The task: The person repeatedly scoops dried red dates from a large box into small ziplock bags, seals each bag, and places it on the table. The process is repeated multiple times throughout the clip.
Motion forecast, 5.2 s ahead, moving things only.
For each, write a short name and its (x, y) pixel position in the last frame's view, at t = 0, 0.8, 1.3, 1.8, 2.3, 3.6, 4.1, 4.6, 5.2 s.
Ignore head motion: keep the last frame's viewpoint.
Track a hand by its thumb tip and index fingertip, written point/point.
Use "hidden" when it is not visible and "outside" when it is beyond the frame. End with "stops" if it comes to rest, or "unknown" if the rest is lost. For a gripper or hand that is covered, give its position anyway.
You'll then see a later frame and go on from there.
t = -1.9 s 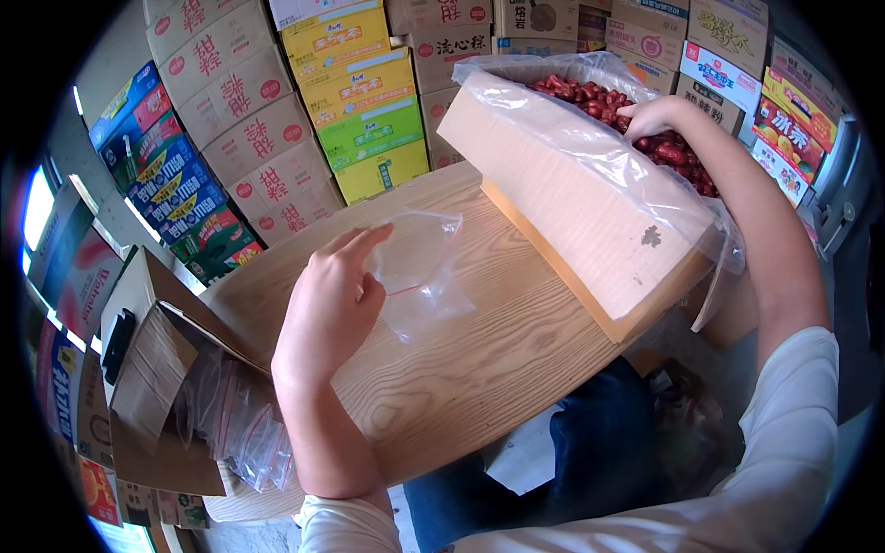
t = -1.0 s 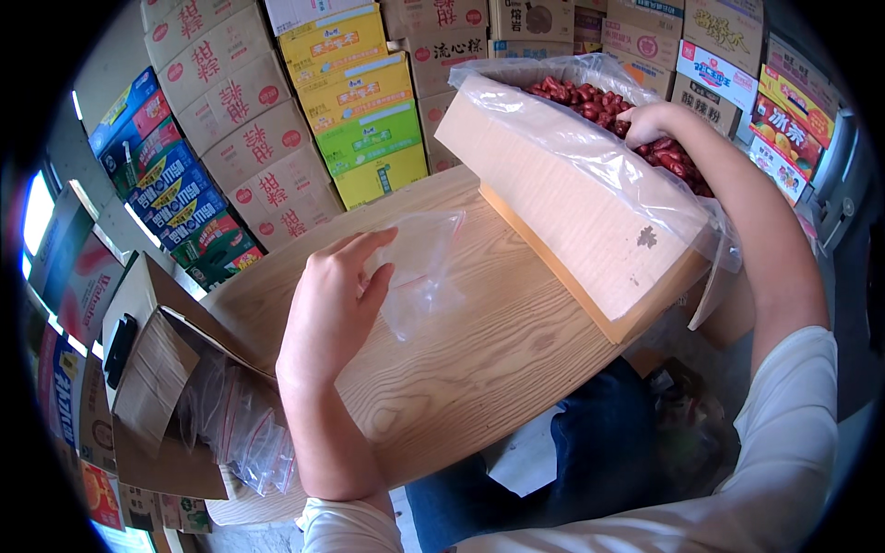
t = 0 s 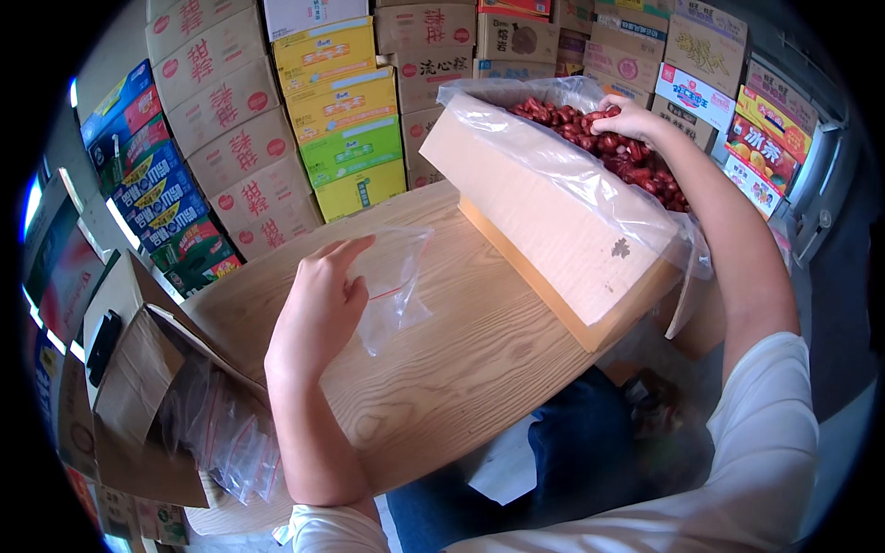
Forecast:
small clear ziplock bag: (391, 288) (395, 277) (362, 296) (378, 272) (380, 273) (375, 275) (419, 294) stops
handful of dried red dates: (603, 118) (388, 162) (362, 225) (363, 237) (364, 250) (375, 304) (424, 324) stops
left hand: (354, 284)/(368, 239) (364, 276)/(361, 239) (367, 254)/(356, 227) (362, 254)/(352, 238) (364, 257)/(361, 243) (366, 262)/(357, 221) (383, 288)/(392, 248) stops
right hand: (593, 130)/(598, 115) (348, 130)/(369, 150) (349, 187)/(361, 193) (355, 209)/(372, 190) (342, 209)/(354, 215) (318, 168)/(334, 183) (621, 159)/(635, 149) (644, 196)/(630, 169) (650, 219)/(609, 153)

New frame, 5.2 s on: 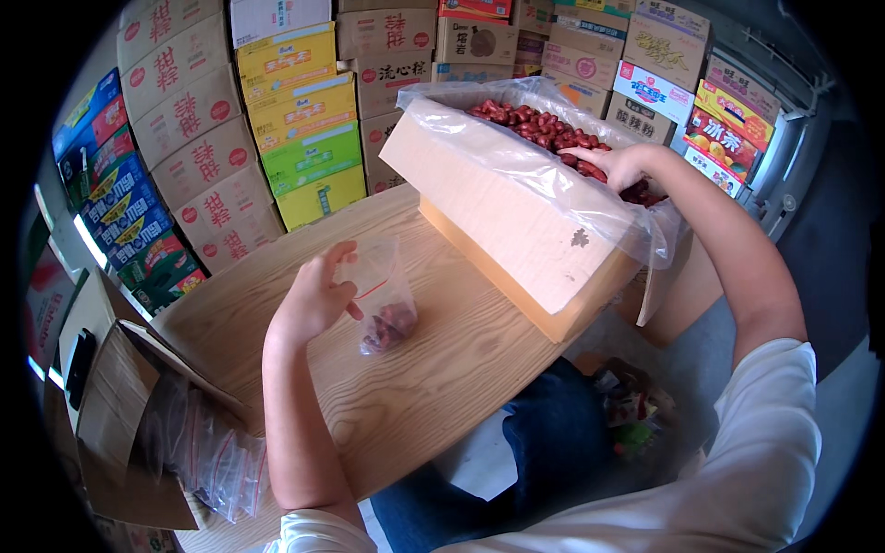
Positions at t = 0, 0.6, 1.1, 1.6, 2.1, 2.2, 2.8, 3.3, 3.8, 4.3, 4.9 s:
small clear ziplock bag: (382, 297) (381, 299) (383, 295) (385, 296) (387, 297) (387, 298) (383, 301) (363, 299) (350, 312) stops
handful of dried red dates: (389, 326) (388, 328) (390, 326) (392, 327) (393, 327) (391, 327) (390, 328) (359, 333) (350, 330) hidden hidden
handful of dried red dates: hidden (594, 168) (587, 168) (574, 164) (572, 163) (572, 161) (603, 115) (395, 188) (354, 249) (360, 251) (351, 305)
left hand: (342, 292)/(353, 247) (344, 290)/(353, 251) (340, 289)/(350, 250) (344, 291)/(353, 249) (352, 285)/(353, 248) (352, 284)/(352, 249) (349, 296)/(358, 260) (346, 289)/(340, 247) (345, 273)/(337, 256) (338, 275)/(330, 249) (333, 274)/(324, 248)
right hand: (607, 211)/(564, 150) (608, 199)/(573, 156) (600, 198)/(566, 154) (578, 193)/(554, 149) (572, 190)/(556, 151) (572, 188)/(557, 151) (589, 137)/(585, 106) (371, 211)/(371, 198) (326, 271)/(343, 262) (331, 255)/(338, 255) (299, 230)/(317, 242)

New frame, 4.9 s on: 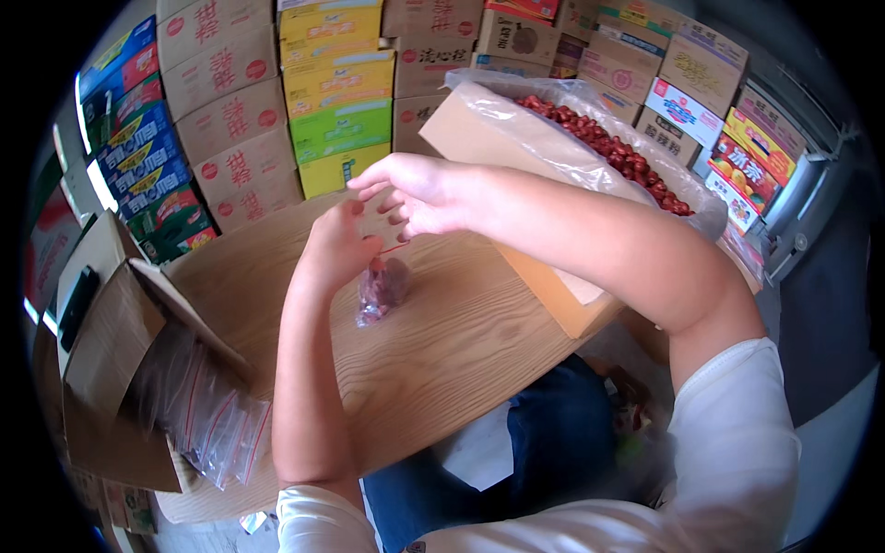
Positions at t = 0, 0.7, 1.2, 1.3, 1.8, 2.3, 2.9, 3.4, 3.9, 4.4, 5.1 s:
small clear ziplock bag: (383, 272) (406, 270) stops
left hand: (370, 238)/(362, 212) (385, 256)/(387, 223) stops
right hand: (347, 186)/(357, 204) (541, 124)/(533, 120) (551, 152)/(549, 137) (569, 160)/(565, 144) (637, 207)/(612, 165) (634, 213)/(601, 164) (628, 210)/(598, 167) (640, 208)/(603, 165) (649, 212)/(620, 167) (645, 213)/(621, 172) (638, 190)/(633, 153)

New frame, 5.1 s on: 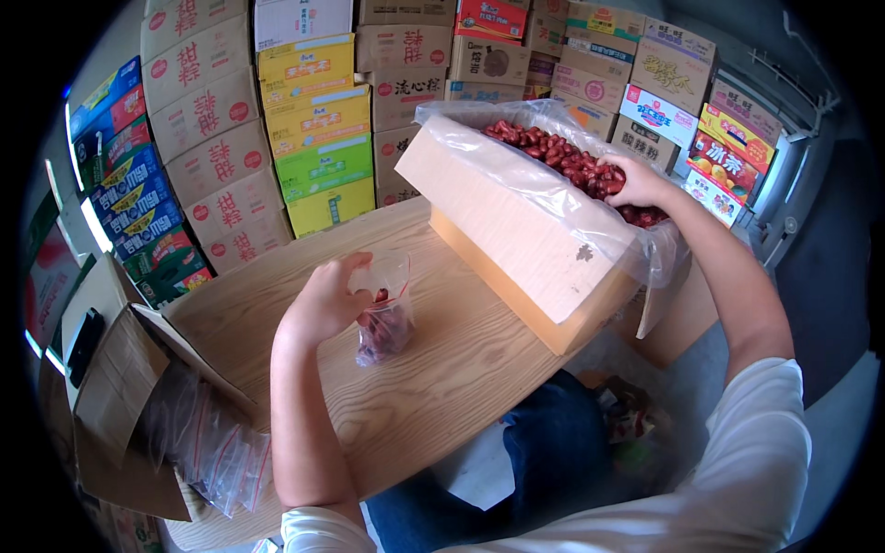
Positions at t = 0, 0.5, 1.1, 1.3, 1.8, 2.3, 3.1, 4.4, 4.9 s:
small clear ziplock bag: (383, 310) (381, 312) (363, 310) (361, 312) (361, 307) (364, 302) (384, 308) stops
handful of dried red dates: (607, 180) (522, 119) (364, 252) (359, 257) (359, 254) (362, 275) (382, 284) stops
small handful of dried red dates: hidden hidden hidden hidden hidden hidden hidden (603, 158) (551, 94)
left hand: (362, 296)/(368, 262) (359, 293)/(359, 264) (356, 268)/(350, 252) (353, 270)/(348, 256) (347, 270)/(336, 248) (358, 274)/(345, 249) (359, 288)/(361, 257) stops
right hand: (609, 202)/(600, 166) (505, 115)/(503, 97) (333, 235)/(347, 238) (331, 236)/(335, 247) (332, 214)/(339, 232) (425, 101)/(417, 112) (585, 171)/(593, 169) (597, 168)/(603, 158) (525, 78)/(535, 76)

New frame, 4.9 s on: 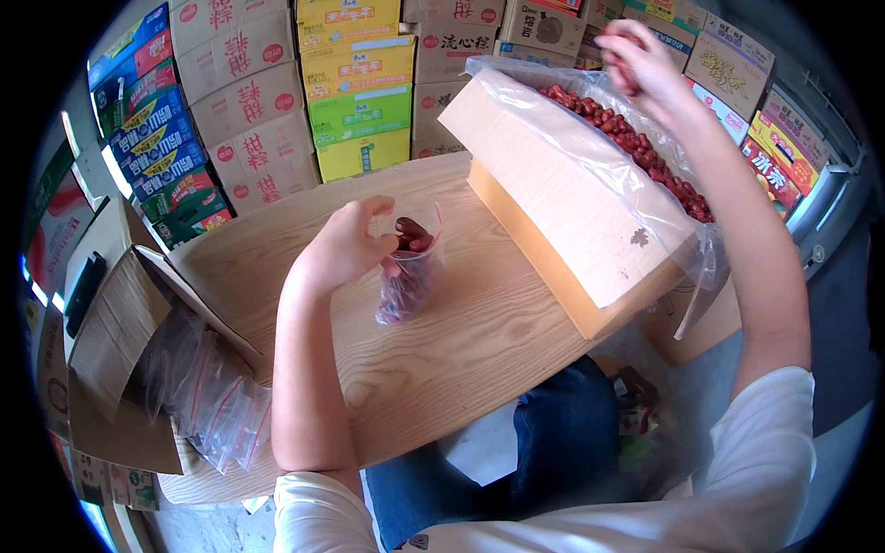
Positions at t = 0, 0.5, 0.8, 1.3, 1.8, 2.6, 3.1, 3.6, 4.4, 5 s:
small clear ziplock bag: (409, 265) (402, 269) (402, 269) (401, 267) (372, 264) (354, 267) (353, 272) (393, 270) (418, 278) (396, 244)
small handful of dried red dates: (621, 64) (410, 178) (409, 196) (399, 222) (373, 232) hidden hidden hidden hidden hidden
single dried red date: hidden hidden hidden hidden (436, 200) (383, 163) hidden hidden hidden hidden
left hand: (383, 243)/(388, 207) (392, 225)/(393, 200) (387, 225)/(392, 203) (387, 224)/(391, 204) (340, 227)/(362, 211) (324, 240)/(350, 215) (327, 236)/(343, 216) (341, 235)/(355, 194) (420, 332)/(396, 263) (403, 290)/(387, 262)
right hand: (596, 43)/(605, 42) (381, 170)/(401, 165) (384, 198)/(392, 189) (374, 187)/(379, 213) (423, 207)/(427, 197) (384, 174)/(387, 165) (381, 233)/(393, 226) (429, 214)/(436, 219) (462, 221)/(456, 234) (417, 293)/(413, 242)

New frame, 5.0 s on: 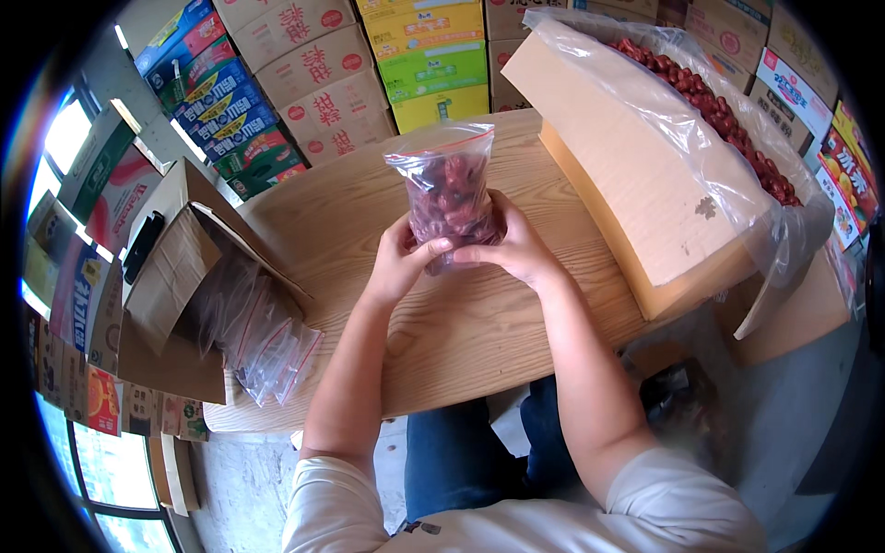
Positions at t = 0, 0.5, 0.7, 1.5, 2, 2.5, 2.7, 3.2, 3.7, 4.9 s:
small clear ziplock bag: (447, 196) (452, 181) (448, 181) (432, 199) (438, 205) (426, 219) (433, 228) (426, 232) (430, 239) (442, 239)
left hand: (452, 244)/(441, 214) (460, 247)/(445, 220) (459, 247)/(441, 222) (453, 252)/(429, 201) (455, 261)/(436, 203) (443, 238)/(417, 198) (446, 248)/(416, 190) (445, 239)/(415, 191) (418, 231)/(410, 194) (388, 202)/(415, 192)
right hand: (461, 248)/(467, 195) (461, 251)/(466, 191) (465, 252)/(473, 201) (457, 254)/(467, 222) (455, 255)/(469, 223) (439, 259)/(446, 207) (442, 256)/(447, 215) (472, 206)/(476, 194) (480, 194)/(488, 193) (486, 190)/(485, 190)

